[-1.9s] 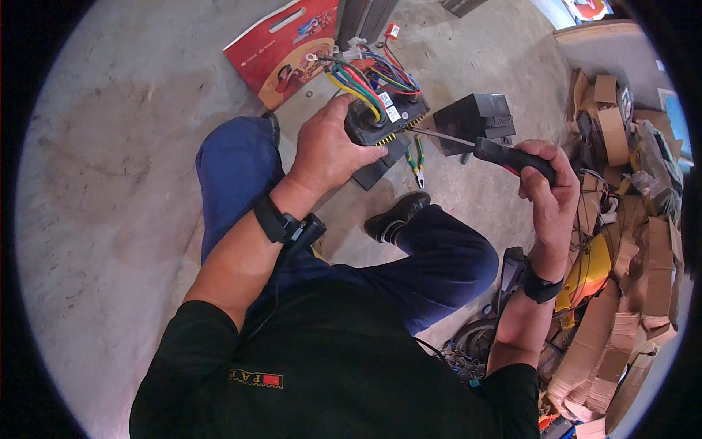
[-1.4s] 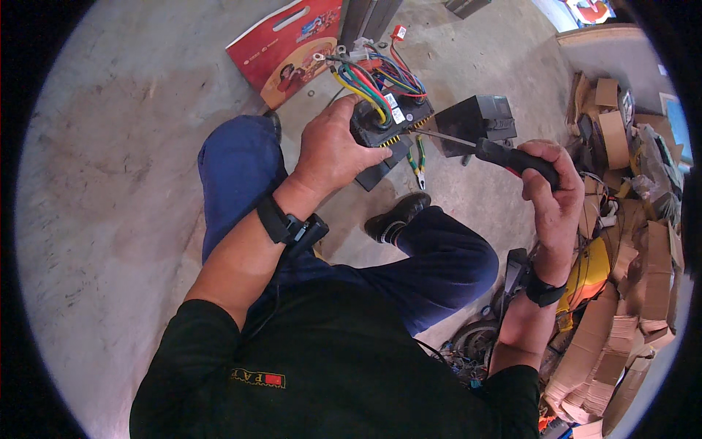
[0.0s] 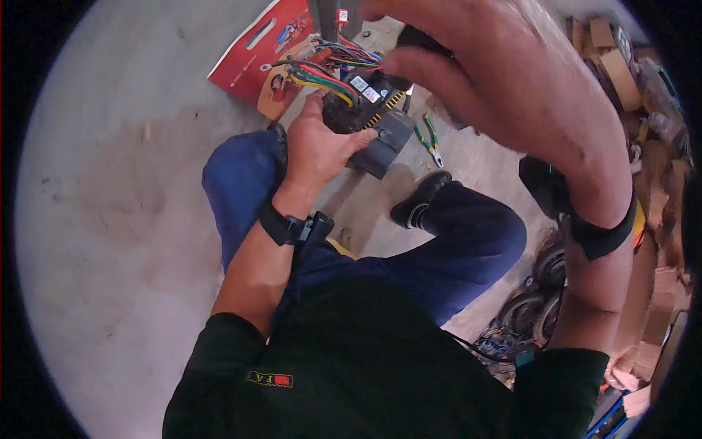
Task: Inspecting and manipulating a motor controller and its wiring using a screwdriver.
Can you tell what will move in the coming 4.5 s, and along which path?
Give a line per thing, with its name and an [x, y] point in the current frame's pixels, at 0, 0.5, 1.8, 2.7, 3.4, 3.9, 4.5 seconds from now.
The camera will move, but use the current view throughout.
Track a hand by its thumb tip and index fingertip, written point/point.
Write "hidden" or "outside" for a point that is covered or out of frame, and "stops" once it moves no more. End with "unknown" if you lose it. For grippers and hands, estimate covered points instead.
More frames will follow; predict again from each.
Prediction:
black and gold motor controller with colored wires: [363, 100] [345, 112] [338, 113] [343, 110] [347, 105] [340, 114] [340, 116]
left hand: [372, 133]/[335, 93] [370, 132]/[338, 95] [356, 127]/[329, 93] [363, 130]/[325, 86] stops
right hand: [395, 70]/[400, 32] [351, 73]/[340, 38] [359, 67]/[330, 30] [398, 78]/[355, 29] [423, 87]/[373, 29] [498, 126]/[468, 49] [466, 126]/[426, 100]

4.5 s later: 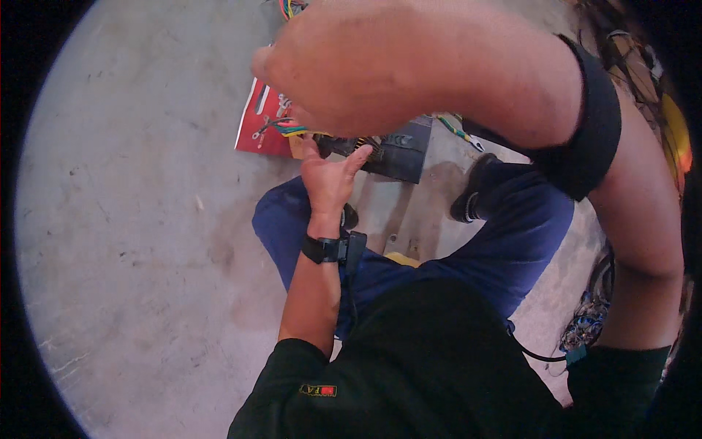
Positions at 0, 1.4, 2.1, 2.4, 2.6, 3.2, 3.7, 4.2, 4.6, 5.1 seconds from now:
black and gold motor controller with colored wires: [344, 144] [348, 127] [344, 145] [346, 139] [350, 126] [358, 113] [360, 106] [358, 100] [353, 99] [351, 98]
screwdriver with black and red handle: hidden hidden hidden hidden hidden [348, 83] [390, 87] [340, 40] [337, 33] [338, 31]
left hand: [368, 145]/[330, 127] [372, 147]/[335, 125] [371, 149]/[327, 123] [369, 147]/[328, 123] [368, 147]/[322, 122] [371, 142]/[331, 111] [366, 138]/[330, 99] [355, 118]/[325, 86] [352, 113]/[326, 86] [356, 111]/[324, 85]
right hand: [363, 118]/[329, 117] [349, 105]/[340, 75] [337, 133]/[334, 85] [339, 125]/[328, 86] [360, 98]/[344, 70] [322, 94]/[337, 55] [405, 67]/[419, 38] [333, 21]/[338, 14] [302, 5]/outside outside

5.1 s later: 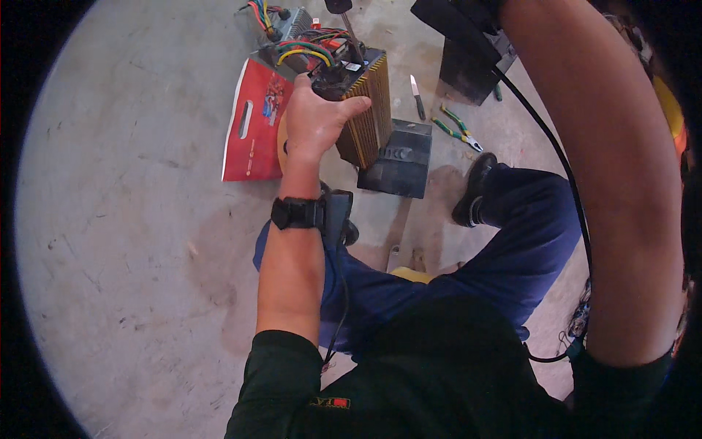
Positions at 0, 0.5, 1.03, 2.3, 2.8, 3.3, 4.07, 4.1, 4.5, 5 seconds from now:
screwdriver with black and red handle: [339, 5] [351, 22] [348, 25] [346, 18] [342, 12] [349, 11] [350, 10] [350, 10] [352, 9] [357, 3]

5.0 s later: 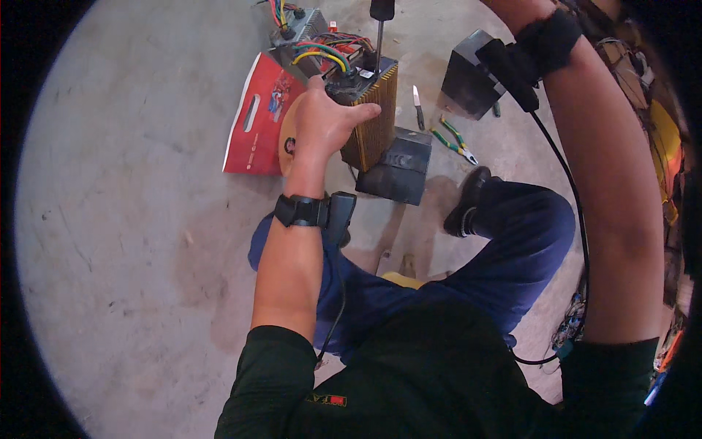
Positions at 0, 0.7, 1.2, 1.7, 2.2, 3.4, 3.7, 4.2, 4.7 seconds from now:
black and gold motor controller with colored wires: [366, 93] [367, 93] [381, 110] [401, 129] [392, 126] stops
screwdriver with black and red handle: [382, 10] [379, 10] [397, 34] [422, 64] [437, 82] [440, 75] [445, 80] [447, 86] [451, 85]
left hand: [369, 109]/[334, 83] [375, 115]/[329, 87] [390, 138]/[347, 98] [399, 163]/[366, 109] [390, 160]/[362, 106] stops
right hand: outside outside [368, 13]/outside [424, 68]/[386, 17] [434, 115]/[408, 21] [510, 141]/[469, 32] [505, 110]/[482, 36] [520, 138]/[482, 43] [511, 127]/[480, 41]

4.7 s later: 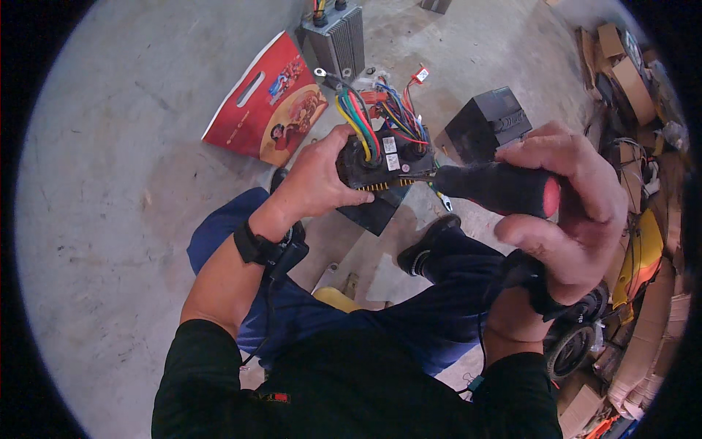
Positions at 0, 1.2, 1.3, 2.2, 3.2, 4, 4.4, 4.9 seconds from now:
screwdriver with black and red handle: [458, 182] [458, 180] [457, 179] [532, 158] [501, 110] stops
right hand: [494, 254]/[514, 148] [481, 257]/[512, 134] [476, 227]/[510, 121] [601, 118]/[575, 114] [571, 86]/[546, 85] stops

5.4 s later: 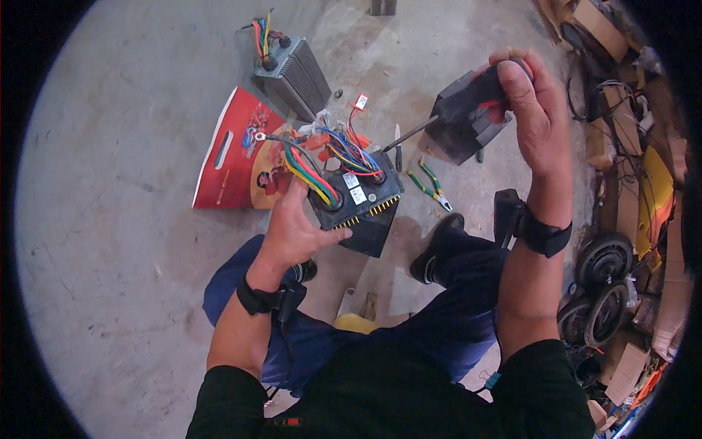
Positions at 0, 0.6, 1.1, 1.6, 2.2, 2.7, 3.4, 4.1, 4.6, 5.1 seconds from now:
screwdriver with black and red handle: [448, 111] [413, 112] [438, 111] [433, 112] stops
right hand: [501, 60]/[487, 59] [435, 86]/[437, 41] [491, 74]/[484, 39] [490, 75]/[484, 40] [492, 74]/[483, 38] [490, 79]/[483, 40] [477, 64]/[493, 46] [470, 64]/[490, 42] [474, 65]/[485, 44] [481, 64]/[486, 42]

